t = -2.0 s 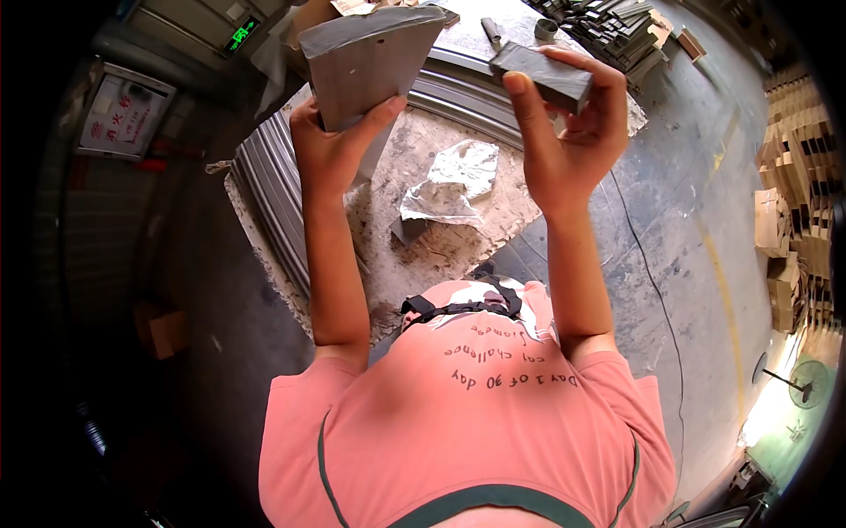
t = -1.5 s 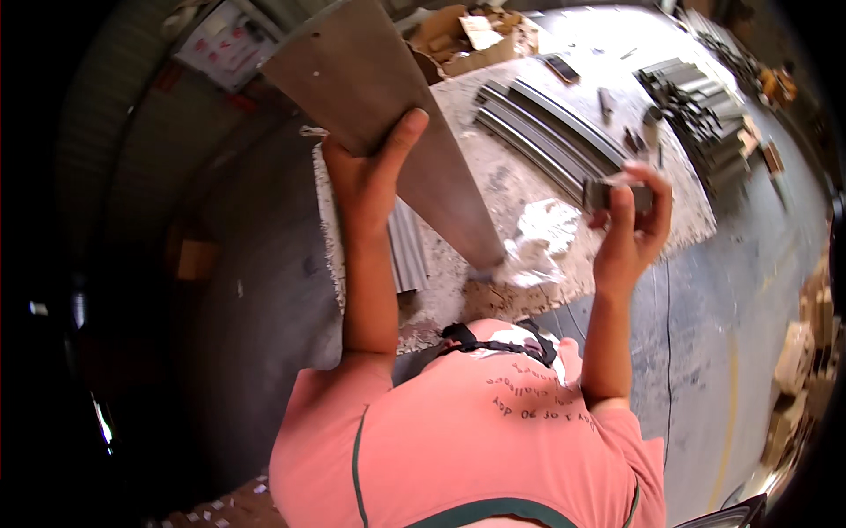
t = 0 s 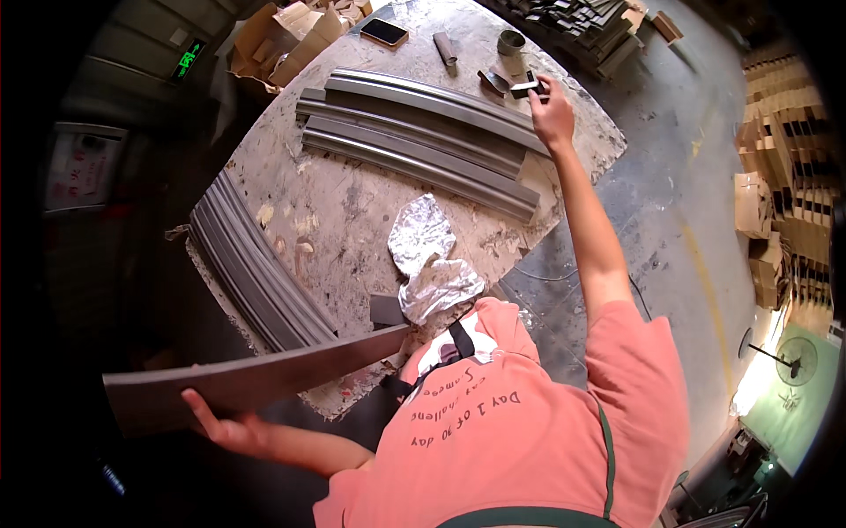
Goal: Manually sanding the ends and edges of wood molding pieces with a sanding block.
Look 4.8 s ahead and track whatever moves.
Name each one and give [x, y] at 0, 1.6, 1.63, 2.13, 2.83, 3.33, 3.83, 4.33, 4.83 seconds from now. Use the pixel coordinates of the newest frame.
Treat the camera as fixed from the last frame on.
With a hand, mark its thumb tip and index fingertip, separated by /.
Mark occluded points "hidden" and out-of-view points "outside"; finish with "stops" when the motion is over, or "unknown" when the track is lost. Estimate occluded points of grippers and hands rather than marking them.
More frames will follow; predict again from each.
long gray-brown wood molding piece: [264, 376] [270, 378] [271, 377] [279, 359] [281, 372] [280, 373] [278, 370] [283, 381] [289, 384]
small dark gray sanding block: [527, 88] [533, 65] [530, 71] [513, 71] [514, 73] [515, 74] [517, 75] [517, 72] [501, 77]
left hand: [184, 391]/[172, 378] [188, 386]/[175, 384] [187, 386]/[174, 383] [206, 359]/[185, 359] [203, 380]/[183, 381] [202, 381]/[184, 381] [200, 380]/[184, 379] [209, 393]/[188, 392] [213, 403]/[194, 398]
right hand: [531, 92]/[540, 79] [531, 66]/[538, 60] [530, 70]/[536, 63] [518, 71]/[523, 63] [518, 74]/[518, 62] [524, 80]/[514, 70] [523, 77]/[515, 66] [523, 78]/[514, 65] [507, 83]/[505, 72]

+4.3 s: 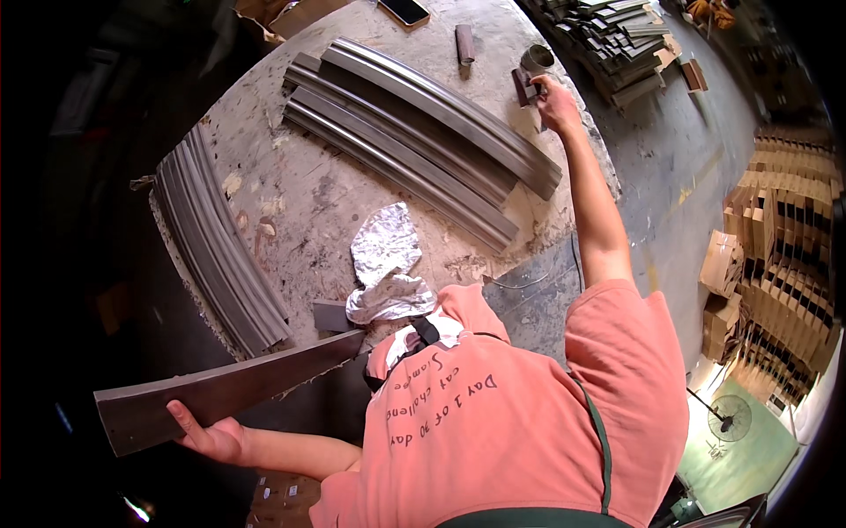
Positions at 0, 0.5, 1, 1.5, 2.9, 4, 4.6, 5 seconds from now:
long gray-brown wood molding piece: [235, 389] [241, 394] [241, 399] [223, 453] [224, 482] [205, 477] [199, 485] [191, 483]
small dark gray sanding block: [533, 91] [515, 93] [526, 107] [402, 271] outside outside outside outside
left hand: [168, 404]/[148, 395] [174, 415]/[154, 402] [179, 422]/[158, 411] [190, 473]/[162, 473] [242, 487]/[224, 484] [223, 482]/[206, 478] [216, 494]/[195, 480] [209, 493]/[191, 479]
right hand: [537, 99]/[532, 82] [519, 101]/[521, 88] [539, 102]/[523, 93] [434, 265]/[403, 252] outside outside unknown

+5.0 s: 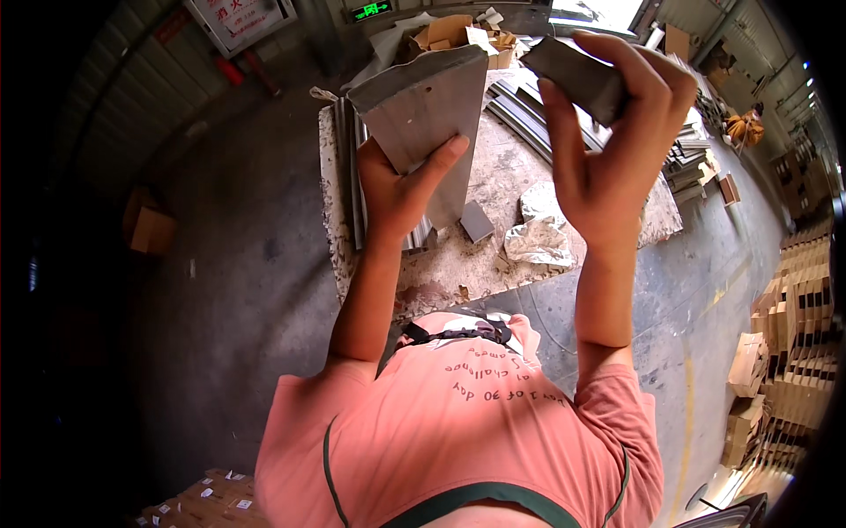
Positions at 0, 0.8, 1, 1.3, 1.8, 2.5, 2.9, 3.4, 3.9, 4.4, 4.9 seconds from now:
long gray-brown wood molding piece: [428, 125] [443, 122] [462, 126] [480, 130] [482, 124] [475, 131] [477, 112] [488, 110] [542, 112] [569, 121] [575, 118]
small dark gray sanding block: [576, 79] [567, 76] [575, 69] [596, 75] [602, 83] [580, 113] [631, 128] [632, 152] [644, 139] [673, 154] [658, 160]
left hand: [460, 138]/[443, 119] [475, 139]/[450, 120] [491, 144]/[462, 121] [503, 147]/[478, 128] [502, 147]/[472, 128] [506, 148]/[476, 133] [503, 137]/[478, 126] [510, 137]/[484, 120] [526, 149]/[520, 74] [542, 154]/[544, 79] [554, 160]/[557, 85]
right hand: [543, 83]/[581, 35] [558, 65]/[576, 51] [576, 56]/[582, 49] [587, 40]/[595, 37] [607, 61]/[611, 61] [585, 94]/[590, 83] [657, 108]/[635, 89] [640, 159]/[643, 116] [605, 133]/[657, 82] [640, 134]/[687, 113] [624, 149]/[674, 120]

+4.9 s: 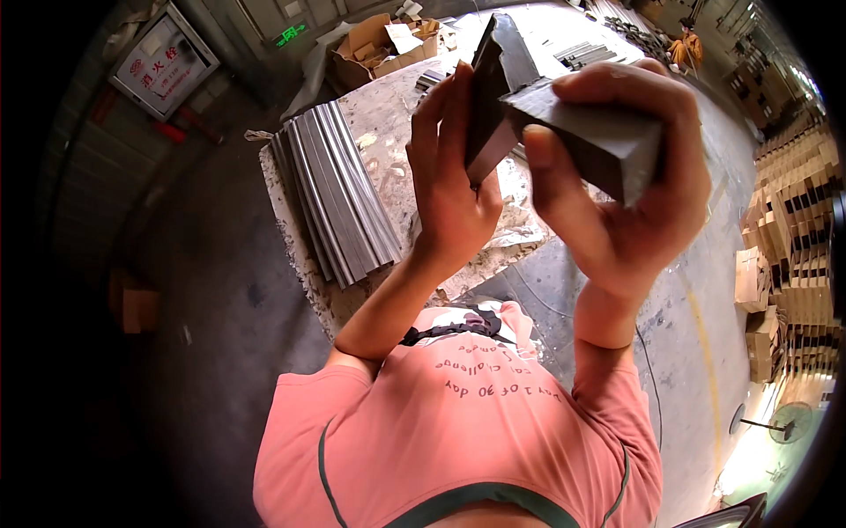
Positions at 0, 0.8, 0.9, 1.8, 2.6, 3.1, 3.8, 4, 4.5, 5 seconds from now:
long gray-brown wood molding piece: [492, 99] [505, 92] [508, 93] [499, 133] [539, 131] [551, 133] [566, 142] [562, 148] [567, 165] [581, 155]
small dark gray sanding block: [584, 136] [651, 160] [642, 148] [648, 206] [661, 185] [671, 232] [701, 204] [683, 166] [657, 152] [673, 182]
left hand: [483, 150]/[459, 70] [480, 136]/[462, 56] [484, 136]/[470, 57] [493, 177]/[503, 128] [523, 168]/[505, 85] [556, 168]/[494, 79] [580, 181]/[524, 95] [585, 186]/[541, 105] [596, 189]/[567, 116] [599, 187]/[568, 97]
right hand: [539, 133]/[595, 78] [616, 150]/[649, 112] [605, 142]/[642, 101] [622, 227]/[664, 151] [612, 174]/[729, 202] [620, 220]/[724, 239] [686, 194]/[767, 201] [646, 163]/[737, 138] [624, 143]/[697, 118] [651, 167]/[698, 162]

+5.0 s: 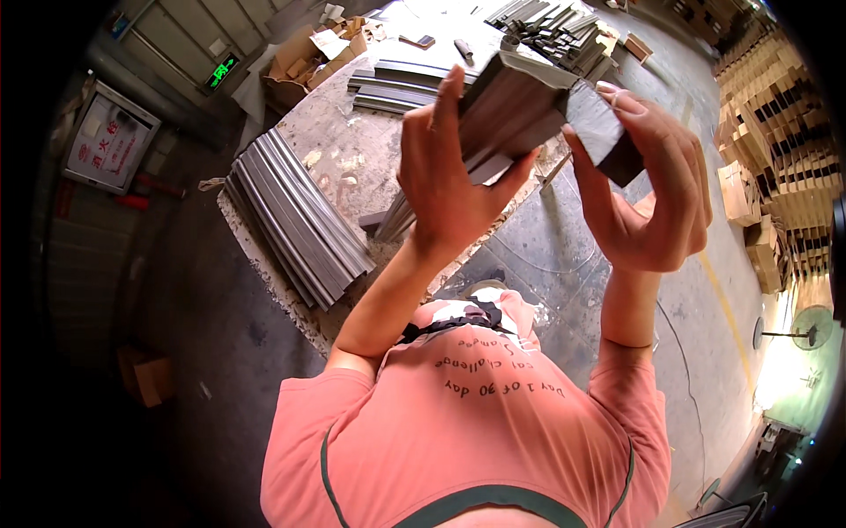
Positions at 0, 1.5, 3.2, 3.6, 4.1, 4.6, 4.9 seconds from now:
long gray-brown wood molding piece: [496, 125] [286, 165] [414, 227] [423, 236] [424, 238] [429, 242] [422, 239]
small dark gray sanding block: [604, 131] [520, 201] [471, 271] [459, 291] [481, 289] [506, 275] [502, 269]
left hand: [532, 152]/[456, 69] [234, 147]/[227, 102] [457, 219]/[407, 235] [464, 221]/[413, 235] [468, 217]/[412, 233] [467, 219]/[411, 230] [458, 213]/[401, 225]
right hand: [574, 118]/[627, 98] [521, 197]/[515, 181] [458, 315]/[452, 231] [449, 307]/[441, 257] [466, 302]/[468, 256] [497, 289]/[489, 242] [485, 287]/[502, 223]

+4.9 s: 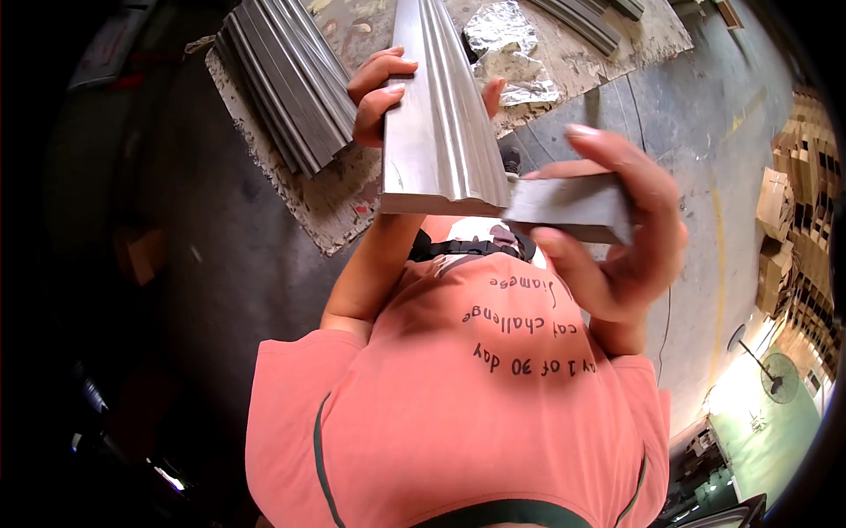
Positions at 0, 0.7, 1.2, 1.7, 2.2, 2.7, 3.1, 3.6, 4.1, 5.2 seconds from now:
long gray-brown wood molding piece: [440, 111] [413, 99] [402, 82] [415, 80] [403, 81] [433, 89] [439, 94] [446, 95] [498, 102] [521, 116]
small dark gray sanding block: [568, 207] [543, 204] [563, 190] [513, 204] [592, 191] [499, 209] [541, 213] [639, 197] [594, 203] [629, 194]
left hand: [505, 85]/[408, 84] [492, 74]/[371, 72] [480, 58]/[355, 59] [489, 60]/[380, 66] [480, 54]/[370, 64] [509, 74]/[404, 78] [513, 75]/[406, 73] [513, 74]/[413, 72] [548, 85]/[482, 75] [562, 89]/[503, 76]
right hand: [528, 223]/[593, 131] [501, 226]/[580, 163] [520, 208]/[593, 151] [489, 186]/[547, 128] [544, 194]/[627, 136] [474, 204]/[501, 150] [495, 198]/[558, 142] [608, 226]/[753, 138] [580, 196]/[612, 141] [613, 189]/[648, 150]

